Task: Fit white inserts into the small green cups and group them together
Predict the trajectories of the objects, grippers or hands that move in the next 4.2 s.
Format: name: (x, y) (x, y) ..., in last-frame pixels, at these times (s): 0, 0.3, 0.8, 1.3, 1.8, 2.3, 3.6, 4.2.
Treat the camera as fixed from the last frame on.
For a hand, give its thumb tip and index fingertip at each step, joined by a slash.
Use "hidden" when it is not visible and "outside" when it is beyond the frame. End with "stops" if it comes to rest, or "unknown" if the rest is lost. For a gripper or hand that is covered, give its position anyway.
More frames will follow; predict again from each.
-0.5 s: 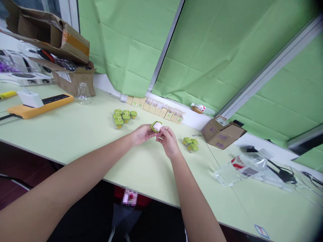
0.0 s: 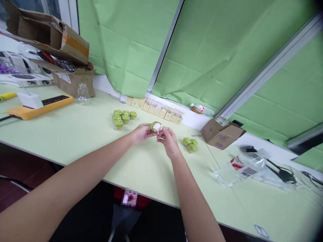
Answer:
green cup lid: (154, 127) (154, 127) (155, 127) (154, 127) (156, 129) (157, 138) (162, 134) (162, 134)
white insert: (157, 127) (157, 127) (157, 127) (157, 127) (159, 131) (157, 142) hidden hidden
left hand: (156, 127)/(159, 126) (156, 128)/(159, 126) (156, 128)/(159, 127) (156, 127)/(159, 126) (157, 126)/(159, 128) (158, 130)/(157, 133) (157, 143)/(158, 136) (157, 144)/(158, 135)
right hand: (163, 128)/(162, 132) (160, 129)/(161, 133) (162, 128)/(161, 130) (162, 128)/(161, 131) (166, 128)/(162, 132) (157, 134)/(157, 134) (163, 130)/(162, 131) (163, 130)/(162, 131)

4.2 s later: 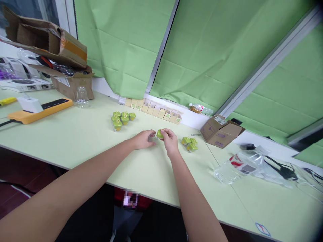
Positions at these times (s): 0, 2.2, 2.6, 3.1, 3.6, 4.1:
right hand: (161, 130)/(161, 131) (171, 130)/(169, 131) (167, 130)/(165, 132) (166, 130)/(164, 132) (161, 131)/(160, 131) (159, 132)/(158, 133)

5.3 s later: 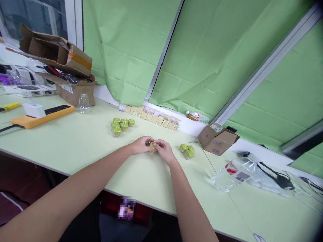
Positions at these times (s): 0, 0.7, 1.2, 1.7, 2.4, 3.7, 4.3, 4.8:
green cup lid: (152, 145) (158, 143) (158, 146) (160, 142) (154, 142) (161, 147) (180, 152) hidden
small clear cup: (152, 150) (149, 140) (150, 141) (151, 141) (151, 146) (161, 151) (180, 156) hidden
left hand: (155, 149)/(156, 145) (153, 146)/(155, 134) (156, 150)/(159, 144) (156, 149)/(156, 132) (153, 151)/(152, 146) (154, 148)/(155, 143) (152, 148)/(153, 147) (147, 138)/(149, 136)
right hand: (153, 143)/(153, 144) (161, 138)/(161, 140) (159, 141)/(159, 142) (162, 137)/(161, 139) (157, 138)/(154, 139) (165, 143)/(163, 144) (185, 151)/(185, 151) (183, 143)/(185, 140)

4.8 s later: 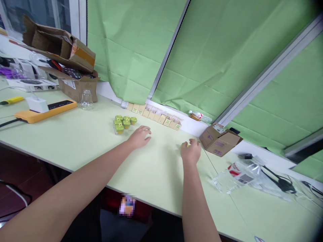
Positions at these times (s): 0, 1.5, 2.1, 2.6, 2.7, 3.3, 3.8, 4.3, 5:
green cup lid: (119, 126) (155, 146) (164, 141) (164, 141) (164, 142) (159, 145) (160, 146) (156, 146) (156, 143)
small clear cup: (119, 131) hidden (147, 138) (147, 139) (147, 139) (147, 135) stops
left hand: (150, 136)/(151, 134) (160, 153)/(160, 141) (151, 142)/(150, 135) (146, 146)/(151, 133) (146, 146)/(151, 133) (155, 148)/(165, 142) (156, 147)/(166, 144) (157, 150)/(166, 143) (159, 150)/(162, 142)
right hand: (186, 143)/(188, 140) (155, 142)/(154, 143) (162, 139)/(164, 139) (161, 138)/(161, 140) (161, 138)/(161, 140) (155, 143)/(155, 143) (155, 145)/(156, 144) (156, 145)/(156, 145) (158, 144)/(157, 145)

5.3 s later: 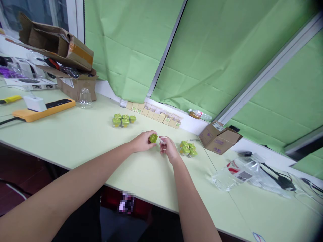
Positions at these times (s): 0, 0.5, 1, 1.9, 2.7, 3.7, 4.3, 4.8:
white insert: (163, 141) (162, 141) (161, 140) (163, 138) (160, 138) (160, 139) (156, 138) (160, 136)
left hand: (155, 145)/(158, 137) (150, 144)/(155, 135) (154, 145)/(157, 139) (155, 146)/(157, 139) (154, 144)/(156, 138) (153, 144)/(156, 136) (153, 144)/(157, 138) (155, 132)/(157, 133)
right hand: (162, 140)/(160, 138) (159, 142)/(159, 138) (157, 142)/(158, 138) (159, 139)/(160, 137) (157, 139)/(158, 136) (159, 137)/(160, 134) (154, 140)/(155, 135) (159, 136)/(160, 133)

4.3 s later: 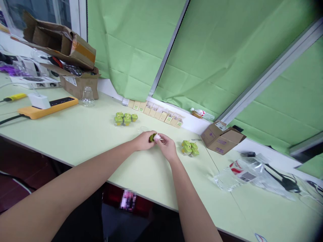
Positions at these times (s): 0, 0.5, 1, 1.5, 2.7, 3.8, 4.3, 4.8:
green cup lid: (152, 138) (157, 133) (156, 132) (159, 132) (157, 132) (157, 132) (157, 130) (158, 133)
left hand: (155, 142)/(159, 137) (157, 131)/(158, 132) (156, 130)/(155, 132) (158, 128)/(159, 130) (157, 130)/(160, 131) (157, 129)/(160, 131) (157, 128)/(159, 130) (159, 132)/(160, 133)
right hand: (156, 139)/(157, 134) (161, 135)/(162, 132) (159, 135)/(161, 131) (161, 134)/(163, 130) (158, 135)/(160, 132) (158, 134)/(162, 132) stops

